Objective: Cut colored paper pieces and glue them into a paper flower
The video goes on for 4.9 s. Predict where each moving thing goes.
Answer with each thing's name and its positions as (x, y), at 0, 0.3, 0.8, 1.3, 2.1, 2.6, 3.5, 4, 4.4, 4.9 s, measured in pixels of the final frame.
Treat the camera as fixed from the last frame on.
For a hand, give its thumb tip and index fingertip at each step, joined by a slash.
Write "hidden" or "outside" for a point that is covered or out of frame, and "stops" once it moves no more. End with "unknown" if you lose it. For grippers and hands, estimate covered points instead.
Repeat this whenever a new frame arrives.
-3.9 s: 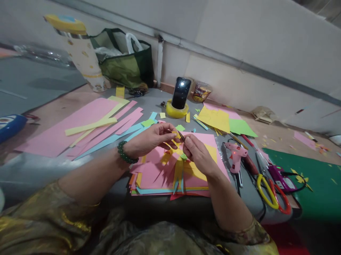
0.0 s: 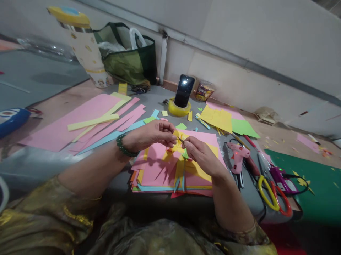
dark metal tweezers: (182, 140) (181, 141) (181, 141) (193, 138) (194, 139) (189, 141) (182, 139) stops
left hand: (181, 142)/(175, 135) (180, 142)/(175, 136) (181, 143)/(174, 137) (185, 145)/(177, 140) (186, 145)/(178, 142) (185, 144)/(178, 139) stops
right hand: (183, 141)/(186, 151) (183, 141)/(186, 151) (183, 143)/(185, 152) (180, 142)/(180, 145) (182, 143)/(181, 146) (184, 146)/(182, 146) (184, 140)/(184, 149) stops

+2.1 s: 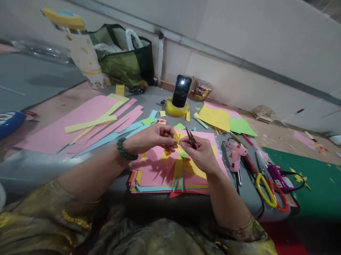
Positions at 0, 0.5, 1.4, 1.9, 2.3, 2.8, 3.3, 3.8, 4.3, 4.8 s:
dark metal tweezers: (191, 139) (187, 141) (180, 139) (179, 138) (180, 139) (180, 139) (181, 141) (182, 141) (182, 141) (190, 139)
right hand: (180, 143)/(179, 146) (182, 146)/(180, 146) (182, 140)/(181, 148) (181, 140)/(183, 149) (182, 141)/(184, 150) (181, 141)/(183, 149) (182, 139)/(184, 152) (180, 141)/(183, 154) (179, 143)/(183, 155) (178, 143)/(180, 144)

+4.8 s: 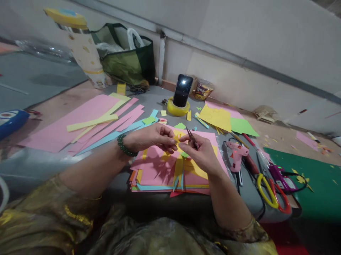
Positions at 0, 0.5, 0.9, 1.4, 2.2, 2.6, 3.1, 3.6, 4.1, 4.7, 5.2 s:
dark metal tweezers: (191, 138) (194, 135) (191, 138) (182, 137) (182, 137) (182, 137) (182, 137) (182, 139) (182, 139) (185, 136) (192, 138)
left hand: (184, 146)/(175, 145) (184, 145)/(176, 145) (185, 150)/(177, 147) (183, 138)/(177, 138) (184, 137)/(177, 138) (184, 136)/(177, 138) (184, 137)/(177, 137) (182, 140)/(176, 140) (182, 140)/(176, 141) (181, 141)/(176, 141) (185, 145)/(177, 142)
right hand: (179, 143)/(181, 144) (187, 137)/(187, 146) (181, 144)/(182, 147) (184, 135)/(184, 147) (183, 137)/(183, 146) (183, 136)/(184, 146) (183, 138)/(183, 147) (185, 138)/(186, 148) (183, 140)/(186, 150) (183, 138)/(187, 149) (181, 141)/(181, 145)

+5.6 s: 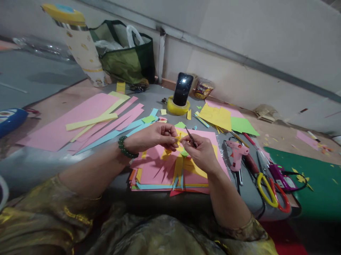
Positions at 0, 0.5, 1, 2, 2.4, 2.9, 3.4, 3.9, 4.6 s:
dark metal tweezers: (191, 137) (190, 136) (180, 136) stops

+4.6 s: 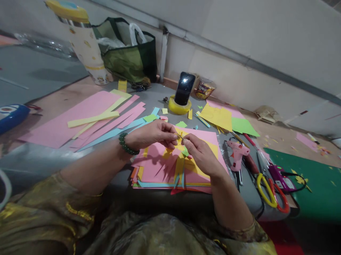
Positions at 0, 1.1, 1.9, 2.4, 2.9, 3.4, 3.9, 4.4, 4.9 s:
dark metal tweezers: (182, 137) (183, 138) (182, 138) (186, 133) (194, 136) (188, 132) (182, 136) (196, 133) (194, 136)
right hand: (183, 140)/(184, 147) (185, 141)/(186, 148) (184, 142)/(185, 149) (185, 137)/(186, 143) (183, 139)/(183, 144) (190, 134)/(183, 140) (184, 138)/(185, 143) (186, 137)/(185, 138) (183, 139)/(182, 143)

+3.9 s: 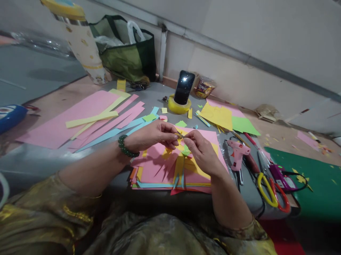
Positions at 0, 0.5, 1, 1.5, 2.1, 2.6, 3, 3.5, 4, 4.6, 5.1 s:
dark metal tweezers: (182, 136) (195, 133) (194, 136) (194, 136) (193, 137) (191, 139) (191, 139) (191, 140) (189, 138) (190, 137) (195, 133)

